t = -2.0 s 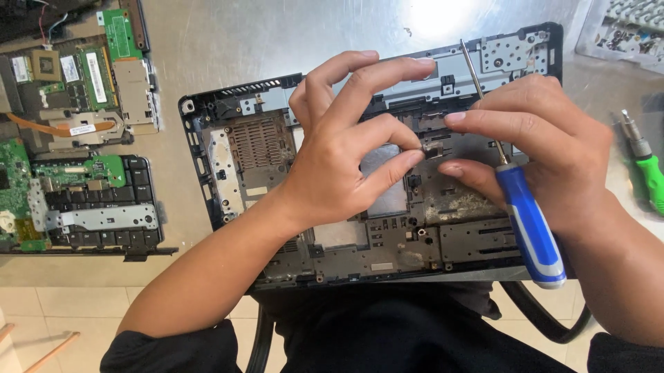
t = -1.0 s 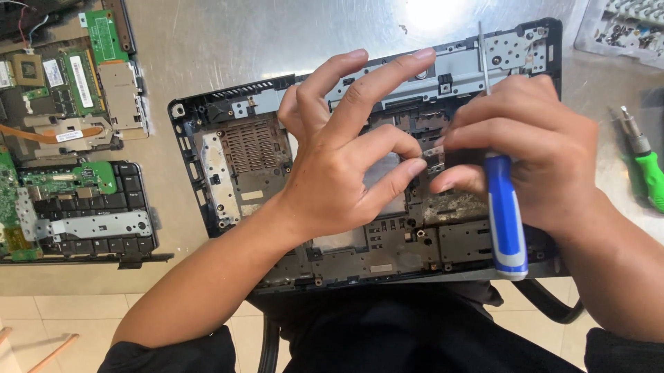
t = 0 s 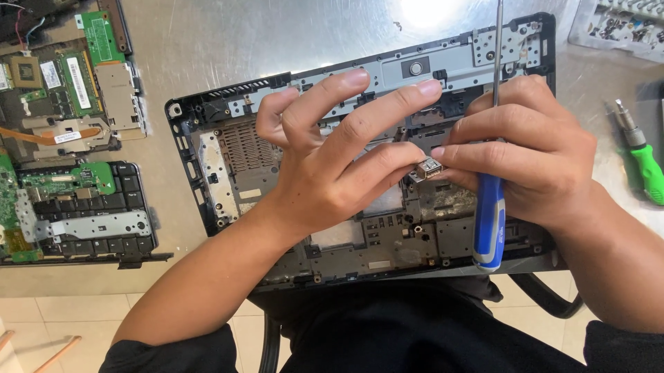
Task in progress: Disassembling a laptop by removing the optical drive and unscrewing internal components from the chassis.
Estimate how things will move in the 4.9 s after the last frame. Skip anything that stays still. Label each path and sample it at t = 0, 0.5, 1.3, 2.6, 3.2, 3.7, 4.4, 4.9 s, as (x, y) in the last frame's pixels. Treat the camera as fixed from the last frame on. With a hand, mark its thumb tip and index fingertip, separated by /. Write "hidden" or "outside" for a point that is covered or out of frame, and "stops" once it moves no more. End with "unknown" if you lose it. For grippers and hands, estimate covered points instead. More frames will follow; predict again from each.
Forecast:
blue-handled screwdriver: (491, 171) (606, 185) (614, 173) (567, 153) (578, 121) (577, 107) (573, 108) (582, 101)
small USB port board with cable: (426, 169) (427, 158) (422, 150) (497, 120) (499, 77) (496, 67) (480, 82) (494, 79)
left hand: (412, 141)/(410, 161) (396, 131)/(414, 150) (398, 124)/(412, 135) (351, 125)/(337, 84) (340, 91)/(327, 85) (342, 92)/(335, 78) (346, 99)/(342, 74) (357, 108)/(355, 89)
right hand: (438, 172)/(437, 153) (642, 196)/(558, 169) (622, 163)/(567, 162) (511, 121)/(512, 96) (518, 78)/(532, 59) (501, 75)/(537, 41) (514, 76)/(555, 50) (522, 67)/(566, 46)

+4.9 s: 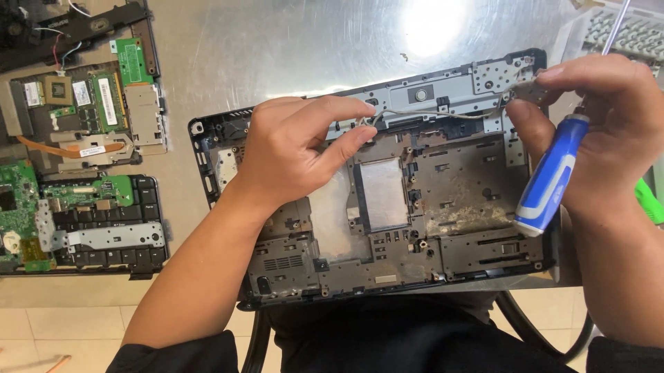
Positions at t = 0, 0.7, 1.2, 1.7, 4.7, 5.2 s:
black laptop bottom chassis: (379, 189) (379, 189) (379, 189) (379, 189) (373, 226) (374, 260)
blue-handled screwdriver: (573, 130) outside outside outside hidden (581, 161)
small USB port board with cable: (493, 109) outside outside (647, 1) hidden hidden
left hand: (370, 132)/(368, 115) (368, 134)/(364, 97) (357, 125)/(354, 98) (360, 126)/(361, 104) (245, 325)/(238, 300) outside
right hand: (517, 98)/(556, 81) outside outside outside unknown

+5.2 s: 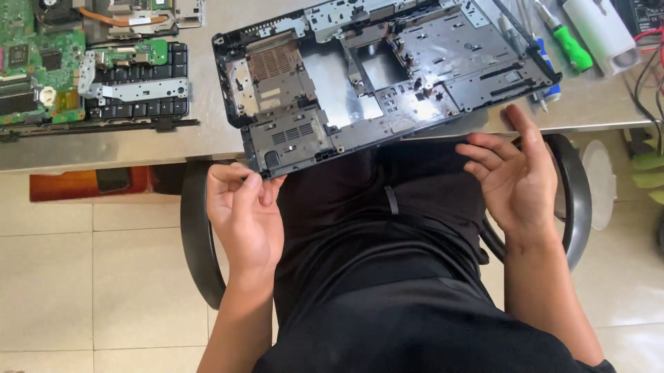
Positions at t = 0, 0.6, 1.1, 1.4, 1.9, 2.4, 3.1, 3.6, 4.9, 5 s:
black laptop bottom chassis: (379, 75) (371, 94) (372, 70) (355, 64) (372, 88) (387, 97) (393, 103) (400, 109) (403, 102) (403, 100)
left hand: (258, 177)/(247, 181) (249, 164)/(255, 160) (232, 183)/(209, 131) (215, 212)/(185, 150) (216, 238)/(196, 173) (234, 234)/(215, 164) (249, 203)/(231, 152) (260, 209)/(239, 153) (249, 194)/(236, 145) (250, 191)/(233, 135)
right hand: (527, 131)/(509, 111) (506, 131)/(505, 124) (524, 135)/(522, 144) (514, 134)/(504, 145) (482, 145)/(495, 145) (485, 150)/(514, 111) (501, 158)/(521, 123) (500, 154)/(508, 136) (577, 145)/(534, 87) (575, 145)/(534, 92)

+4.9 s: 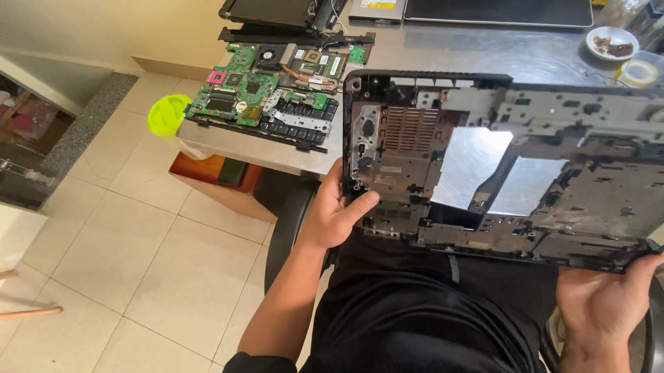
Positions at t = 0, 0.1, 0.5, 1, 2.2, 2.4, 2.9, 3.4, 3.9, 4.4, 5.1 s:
black laptop bottom chassis: (503, 171) (504, 169) (466, 190) (459, 178) (490, 160) (476, 172) (468, 180) (471, 171) (471, 167) (470, 178) (476, 171)
grey craft knife with white end: hidden hidden (613, 193) hidden hidden hidden (473, 196) (450, 178) (432, 157) (439, 148) (465, 141)
left hand: (373, 193)/(372, 162) (375, 192)/(372, 155) (354, 202)/(347, 155) (324, 175)/(359, 153) (445, 207)/(404, 142) (443, 210)/(402, 146) (437, 214)/(408, 158) (431, 203)/(405, 153) (433, 205)/(404, 151) stops
right hand: (658, 253)/(620, 200) (656, 253)/(620, 204) (624, 254)/(611, 261) (636, 108)/(617, 102) (561, 192)/(571, 192) (536, 210)/(537, 209) (461, 205)/(484, 199) (441, 177)/(448, 169) (423, 165)/(429, 158) (425, 160)/(432, 151) (445, 158)/(455, 149)

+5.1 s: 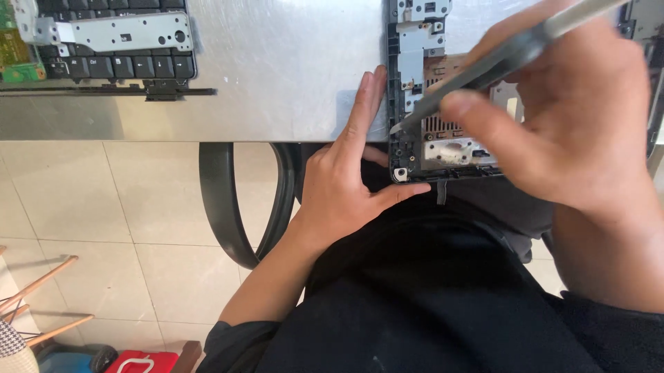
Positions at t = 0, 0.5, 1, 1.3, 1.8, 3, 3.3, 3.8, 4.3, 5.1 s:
black laptop bottom chassis: (508, 88) (533, 52) stops
grey craft knife with white end: (503, 62) (542, 26) (565, 21) (567, 30) (565, 35) (570, 85) (567, 87) (563, 88) (569, 98) (565, 88)
small metal blade piece: hidden (411, 113) (384, 102) (396, 103) (405, 107) (421, 121) (424, 120) (423, 122) (421, 120) hidden
left hand: (430, 188)/(361, 81) (414, 134)/(402, 91) (385, 106)/(391, 111) (393, 104)/(397, 108) (402, 104)/(403, 107) (414, 116)/(416, 119) (418, 115)/(418, 118) (420, 116)/(420, 116) (419, 116)/(421, 118) (381, 123)/(368, 129)
right hand: (451, 91)/(472, 68) (519, 47)/(534, 15) (530, 39)/(551, 10) (539, 40)/(566, 4) (537, 50)/(562, 5) (564, 72)/(568, 108) (552, 72)/(555, 115) (538, 77)/(558, 113) (531, 91)/(556, 117) (533, 96)/(575, 81)

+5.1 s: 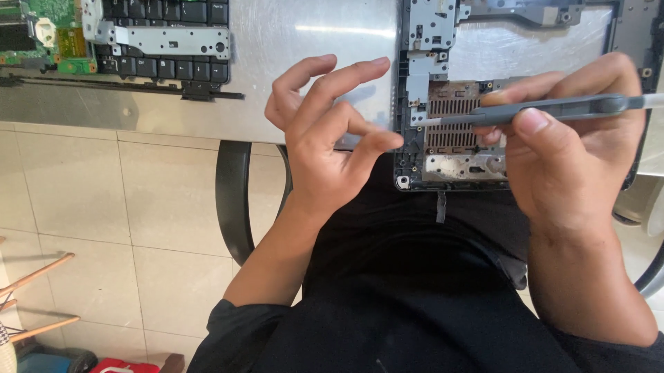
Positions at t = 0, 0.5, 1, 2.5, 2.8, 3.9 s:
black laptop bottom chassis: (519, 81) (512, 95) (517, 92) (521, 93) (523, 95) (526, 89)
grey craft knife with white end: (545, 110) (512, 119) (442, 135) (428, 118) (507, 76) (433, 115)
left hand: (388, 126)/(376, 135) (419, 202)/(391, 66) (415, 203)/(394, 71) (414, 205)/(389, 68) (414, 207)/(391, 68) (416, 205)/(393, 72)
right hand: (518, 115)/(554, 106) (448, 127)/(477, 108) (406, 141)/(415, 122) (409, 137)/(412, 120) (444, 95)/(468, 75) (412, 123)/(419, 105)

